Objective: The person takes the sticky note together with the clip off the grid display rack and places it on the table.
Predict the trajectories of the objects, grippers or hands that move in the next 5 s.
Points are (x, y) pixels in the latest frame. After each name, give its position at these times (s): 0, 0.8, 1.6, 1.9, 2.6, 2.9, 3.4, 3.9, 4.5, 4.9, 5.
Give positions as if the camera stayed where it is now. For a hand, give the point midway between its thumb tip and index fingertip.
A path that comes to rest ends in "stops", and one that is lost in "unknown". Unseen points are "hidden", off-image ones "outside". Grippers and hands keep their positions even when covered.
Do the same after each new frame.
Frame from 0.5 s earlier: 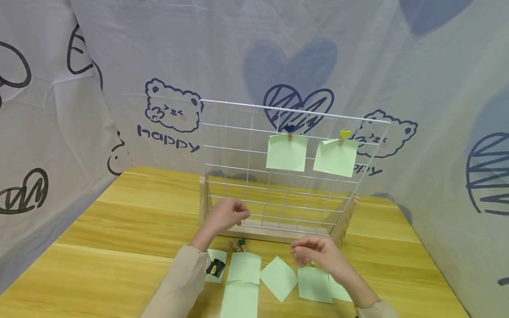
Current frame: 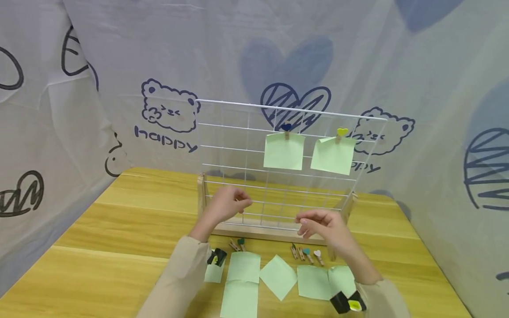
left hand: (250, 201) (258, 187) (260, 168) (266, 155) (274, 135) (279, 132) (284, 129) (284, 128) (284, 132) (281, 132) (280, 131)
right hand: (296, 216) (301, 196) (303, 180) (301, 174) (301, 168) (300, 166) (297, 167) stops

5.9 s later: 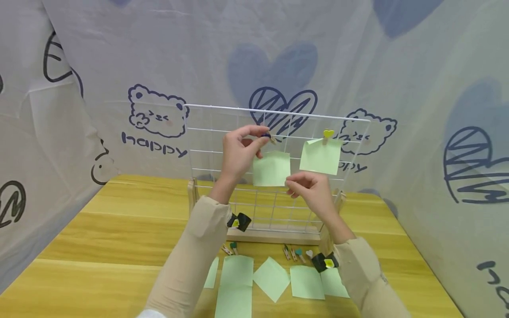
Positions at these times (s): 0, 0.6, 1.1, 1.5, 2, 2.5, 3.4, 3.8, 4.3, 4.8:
green sticky note: (272, 170) (276, 181) (282, 193) (282, 205) (283, 222) (285, 239) (291, 283) (289, 303) (289, 310) (287, 314)
blue heart clip: (270, 138) (272, 145) (272, 152) (274, 160) (273, 169) (273, 179) (274, 192) (273, 201) (273, 213) (270, 223)
left hand: (266, 136) (268, 144) (268, 151) (271, 159) (271, 168) (270, 176) (271, 189) (270, 196) (269, 206) (267, 217)
right hand: (283, 180) (289, 188) (293, 198) (295, 207) (295, 220) (298, 238) (304, 280) (302, 297) (305, 309) outside

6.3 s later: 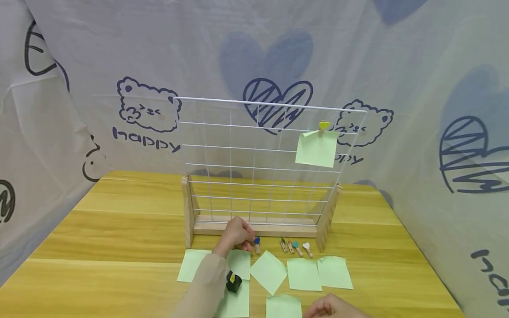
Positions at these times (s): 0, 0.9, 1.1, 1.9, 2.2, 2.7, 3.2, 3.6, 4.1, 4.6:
left hand: (253, 234) (253, 234) (253, 232) (260, 223) (262, 220) (266, 217) (273, 208) (275, 201) (277, 188) (284, 174)
right hand: (303, 308) (302, 303) (303, 291) (311, 254) (315, 242) (318, 222) (318, 206) (323, 191) (331, 176) (329, 166)

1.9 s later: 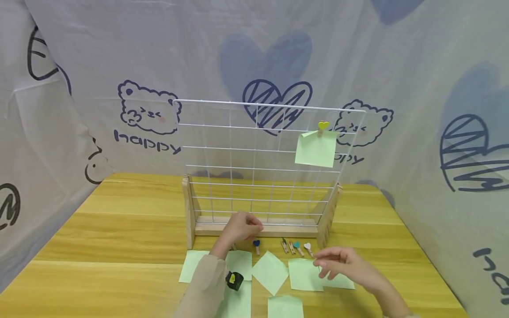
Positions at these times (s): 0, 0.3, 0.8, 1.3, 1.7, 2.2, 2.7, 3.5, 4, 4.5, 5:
left hand: (260, 224) (263, 221) (267, 217) (273, 208) (275, 201) (277, 189) (284, 175) (301, 143) (313, 128) (319, 127) (320, 130)
right hand: (312, 254) (316, 242) (318, 222) (319, 206) (323, 191) (331, 176) (329, 166) (327, 160) stops

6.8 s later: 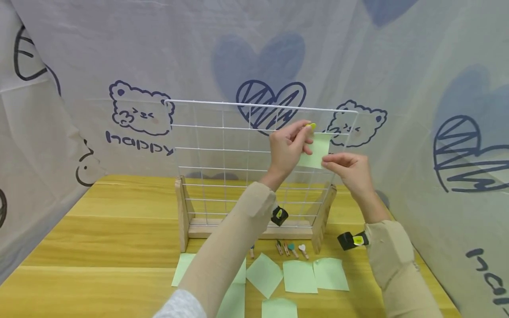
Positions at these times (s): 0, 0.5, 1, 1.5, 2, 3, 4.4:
green sticky note: (316, 152) (314, 157) (315, 166) (313, 183) (316, 201) (317, 232) (322, 272)
yellow heart clip: (312, 127) (314, 133) (312, 146) (305, 155) (299, 166) (290, 185) (282, 209)
left hand: (307, 128) (308, 132) (306, 144) (299, 153) (292, 163) (284, 181) (276, 203)
right hand: (318, 160) (320, 164) (324, 171) (324, 186) (327, 202) (328, 232) (331, 268)

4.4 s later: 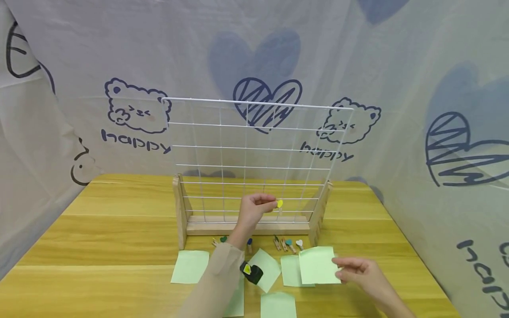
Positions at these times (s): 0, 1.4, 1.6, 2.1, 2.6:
green sticky note: (319, 266) (321, 296) (320, 299) (320, 303) (320, 306)
yellow heart clip: (279, 205) (270, 238) (270, 240) (268, 244) (268, 244)
left hand: (274, 199) (266, 230) (266, 231) (263, 234) (262, 234)
right hand: (328, 262) (331, 284) (331, 287) (330, 293) (331, 301)

